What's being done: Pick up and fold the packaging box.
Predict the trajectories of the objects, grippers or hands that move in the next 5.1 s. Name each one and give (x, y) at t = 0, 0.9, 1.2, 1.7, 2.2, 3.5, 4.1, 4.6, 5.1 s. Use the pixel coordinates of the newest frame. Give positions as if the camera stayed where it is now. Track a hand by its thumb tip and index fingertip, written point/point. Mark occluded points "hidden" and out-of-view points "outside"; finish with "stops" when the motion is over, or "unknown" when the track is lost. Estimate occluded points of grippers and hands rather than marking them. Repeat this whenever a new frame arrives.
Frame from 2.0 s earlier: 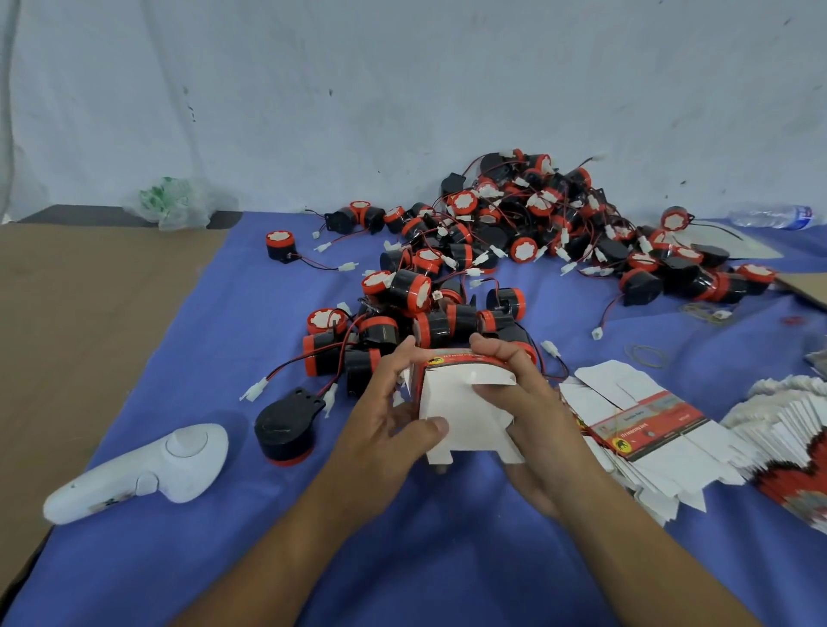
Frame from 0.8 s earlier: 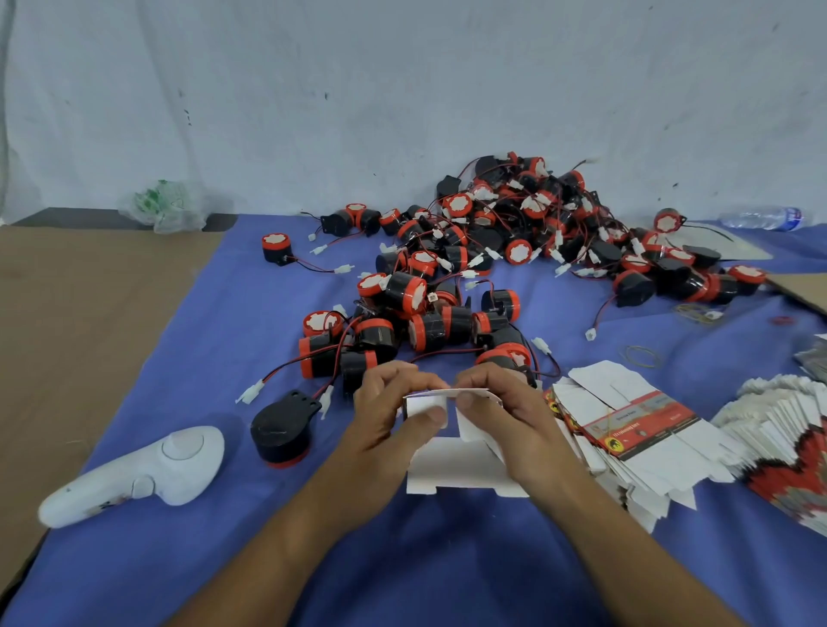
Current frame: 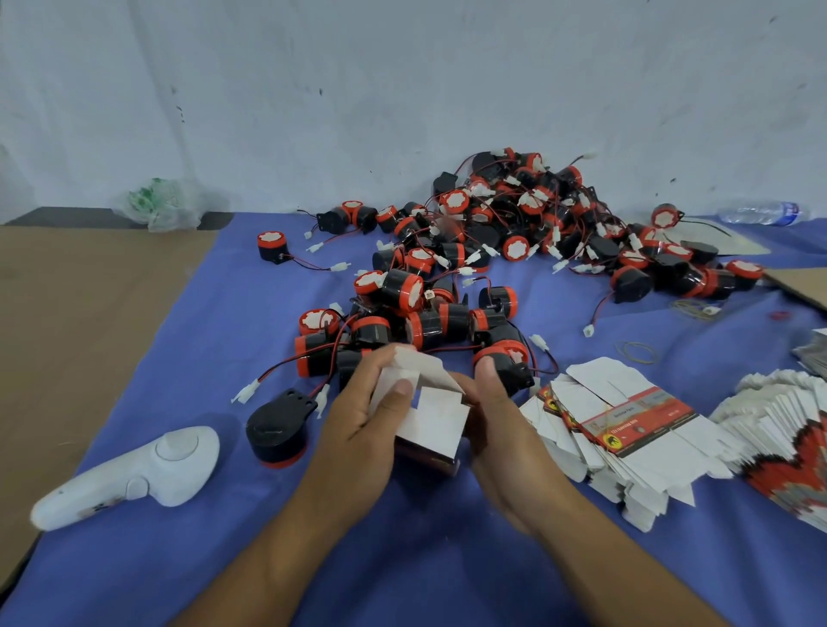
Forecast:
red and white packaging box: (424, 411) (435, 429) (449, 437) (442, 440) (443, 422) (435, 422) (450, 416) (452, 430) (446, 432)
left hand: (407, 381)/(416, 351) (477, 486)/(435, 353) (475, 505)/(440, 358) (465, 463)/(417, 345) (425, 414)/(427, 358) (420, 394)/(418, 385) (423, 413)/(426, 415) (423, 412)/(426, 414) (413, 411)/(421, 386)
right hand: (466, 361)/(408, 369) (434, 405)/(405, 375) (453, 407)/(418, 381) (448, 419)/(419, 380) (454, 405)/(440, 384) (441, 399)/(424, 375) (430, 426)/(426, 384) (441, 398)/(420, 391) (439, 411)/(422, 384)

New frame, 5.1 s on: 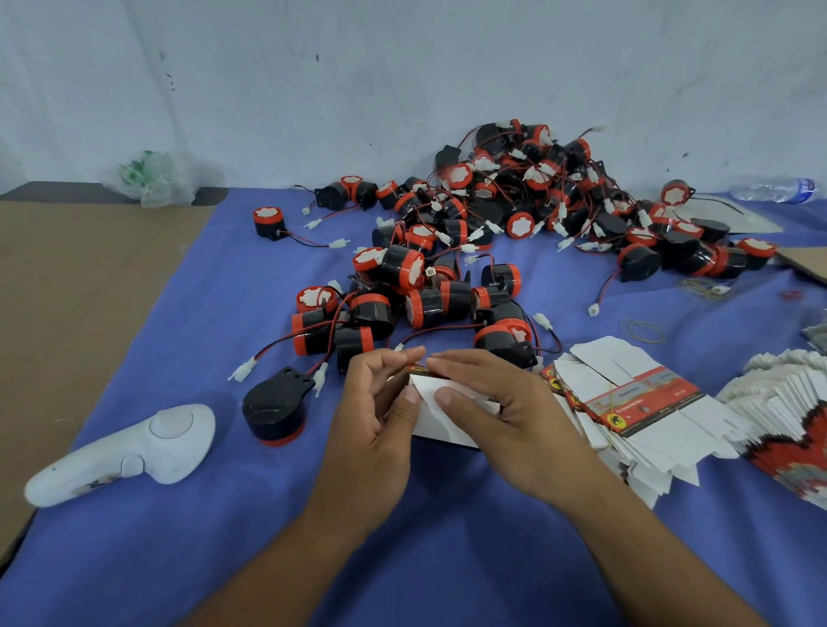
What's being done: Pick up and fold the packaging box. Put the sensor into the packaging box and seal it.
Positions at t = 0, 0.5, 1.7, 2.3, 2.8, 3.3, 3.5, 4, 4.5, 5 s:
red and white packaging box: (446, 411) (443, 408) (439, 397) (437, 398) (443, 372) (438, 383) (436, 381) (443, 383) (435, 407) (440, 413)
black and red wired sensor: (505, 344) (505, 344) (505, 344) (505, 344) (505, 344) (505, 344) (505, 344) (505, 344) (511, 354) (468, 306)
left hand: (412, 390)/(420, 364) (410, 378)/(438, 374) (410, 371)/(430, 361) (428, 387)/(442, 357) (447, 410)/(440, 360) (393, 381)/(404, 352) (396, 386)/(408, 356) (435, 417)/(421, 379) (422, 461)/(424, 397) (432, 458)/(434, 391)
right hand: (439, 390)/(422, 363) (414, 417)/(441, 358) (466, 379)/(470, 391) (453, 381)/(463, 372) (465, 386)/(470, 332) (486, 380)/(470, 345) (484, 379)/(481, 344) (506, 338)/(505, 315) (473, 366)/(511, 359) (461, 359)/(476, 305)

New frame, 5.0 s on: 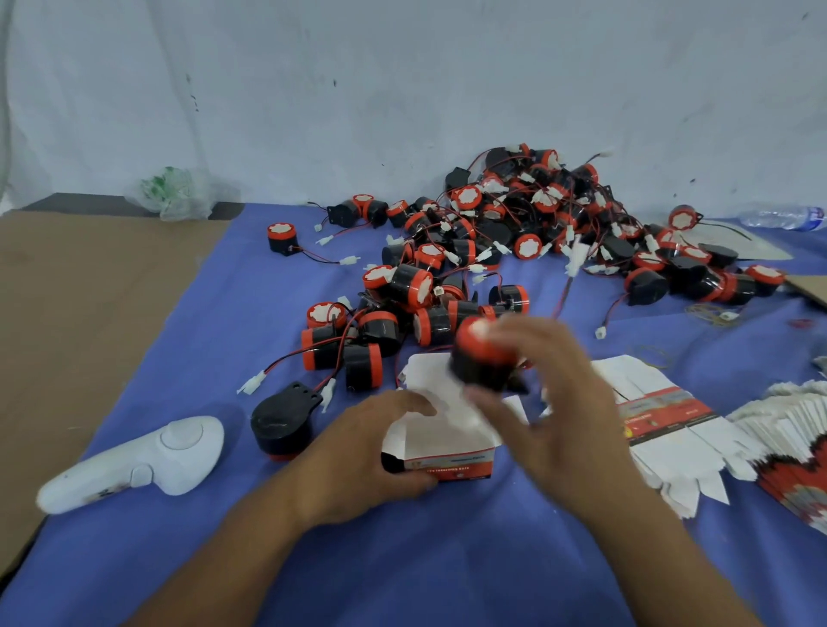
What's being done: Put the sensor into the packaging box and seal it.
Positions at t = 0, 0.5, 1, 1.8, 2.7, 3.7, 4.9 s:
red and white packaging box: (446, 433) (426, 433) (426, 428) (458, 436) (448, 432) (448, 432) (439, 420)
black and red wired sensor: (483, 352) (429, 396) (424, 422) (446, 441) (433, 439) (430, 441) (424, 429)
left hand: (437, 478)/(440, 410) (436, 472)/(432, 368) (436, 472)/(442, 383) (443, 474)/(466, 394) (440, 471)/(456, 405) (441, 474)/(457, 404) (444, 444)/(449, 399)
right hand: (468, 381)/(484, 328) (436, 425)/(455, 423) (434, 439)/(426, 436) (473, 385)/(488, 390) (496, 410)/(457, 373) (481, 406)/(465, 419) (469, 420)/(448, 394)

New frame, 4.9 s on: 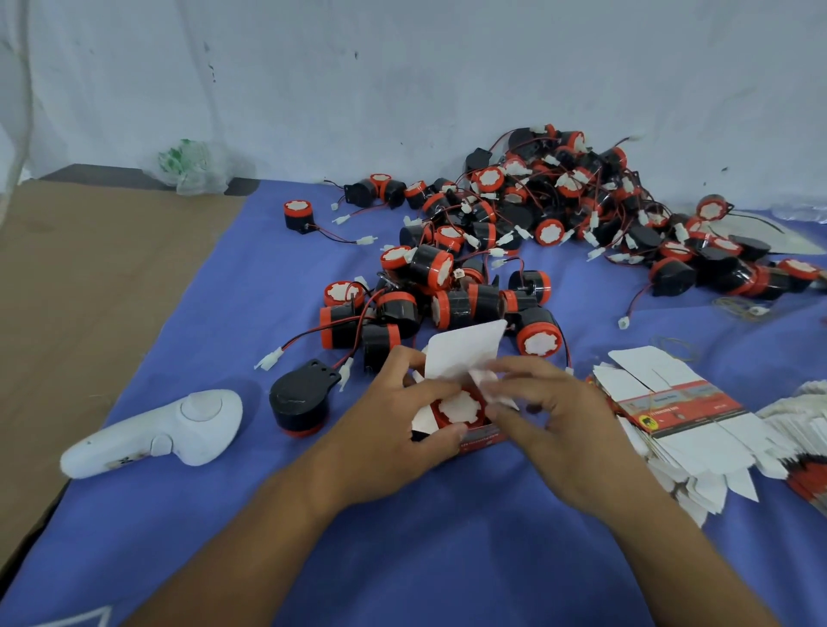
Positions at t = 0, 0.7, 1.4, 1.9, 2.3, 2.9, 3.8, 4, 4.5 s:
red and white packaging box: (460, 403) (471, 400) (465, 409) (465, 419) (463, 416) (458, 414) (466, 414) (463, 414) (462, 400)
left hand: (465, 427)/(471, 383) (460, 405)/(471, 396) (452, 419)/(461, 376) (449, 408)/(462, 378) (447, 404)/(461, 374) (427, 397)/(461, 377) (436, 407)/(447, 406) (440, 424)/(449, 409) (434, 406)/(443, 399)
right hand: (490, 405)/(470, 377) (485, 408)/(504, 321) (481, 414)/(470, 376) (476, 413)/(463, 376) (482, 409)/(460, 378) (478, 409)/(456, 381) (488, 407)/(459, 384) (486, 410)/(457, 385) (480, 404)/(473, 383)

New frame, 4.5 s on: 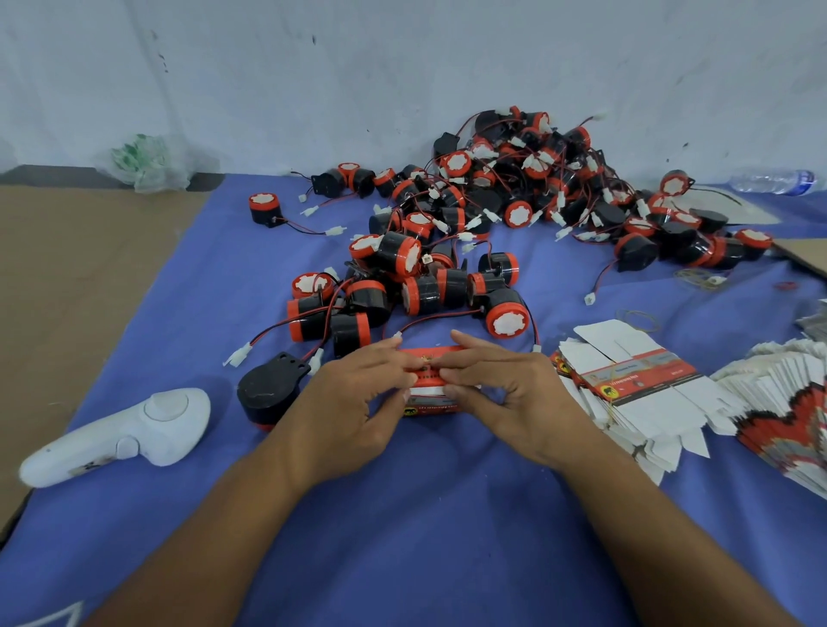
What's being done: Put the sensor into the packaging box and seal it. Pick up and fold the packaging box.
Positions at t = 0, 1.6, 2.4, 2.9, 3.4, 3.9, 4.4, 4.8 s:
red and white packaging box: (640, 376) (640, 376) (664, 378) (709, 307) (462, 359) (401, 361) (447, 370) (471, 382)
left hand: (403, 390)/(412, 383) (388, 370)/(398, 373) (392, 373)/(402, 381) (397, 358)/(402, 347) (472, 394)/(402, 285) (438, 410)/(388, 300) (410, 394)/(412, 302) (445, 387)/(444, 323)

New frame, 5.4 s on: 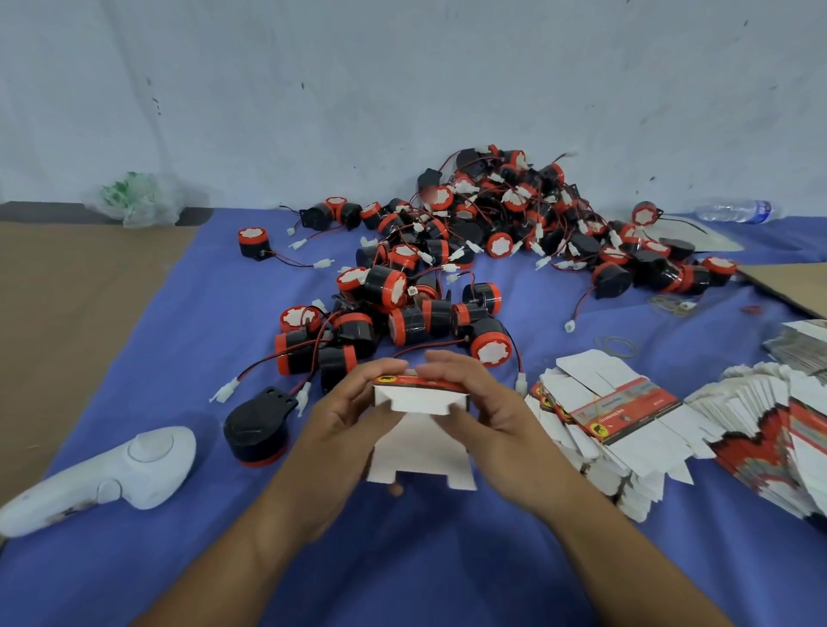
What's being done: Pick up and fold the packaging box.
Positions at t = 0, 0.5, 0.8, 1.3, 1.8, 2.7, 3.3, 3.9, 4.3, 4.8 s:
red and white packaging box: (421, 425) (423, 425) (434, 401) (415, 412) (420, 410) (420, 430) (433, 437) (429, 439) (428, 434) (421, 429)
left hand: (399, 406)/(410, 364) (417, 397)/(413, 355) (451, 451)/(422, 339) (443, 460)/(409, 356) (435, 422)/(434, 373) (484, 498)/(399, 329) (479, 512)/(455, 375) (460, 482)/(432, 379) (459, 467)/(425, 376) (450, 456)/(414, 378)
right hand: (435, 405)/(415, 369) (446, 407)/(411, 373) (451, 368)/(423, 368) (444, 376)/(423, 337) (410, 399)/(419, 346) (404, 440)/(410, 380) (422, 442)/(423, 390) (437, 448)/(429, 389) (429, 430)/(426, 353) (427, 419)/(432, 351)

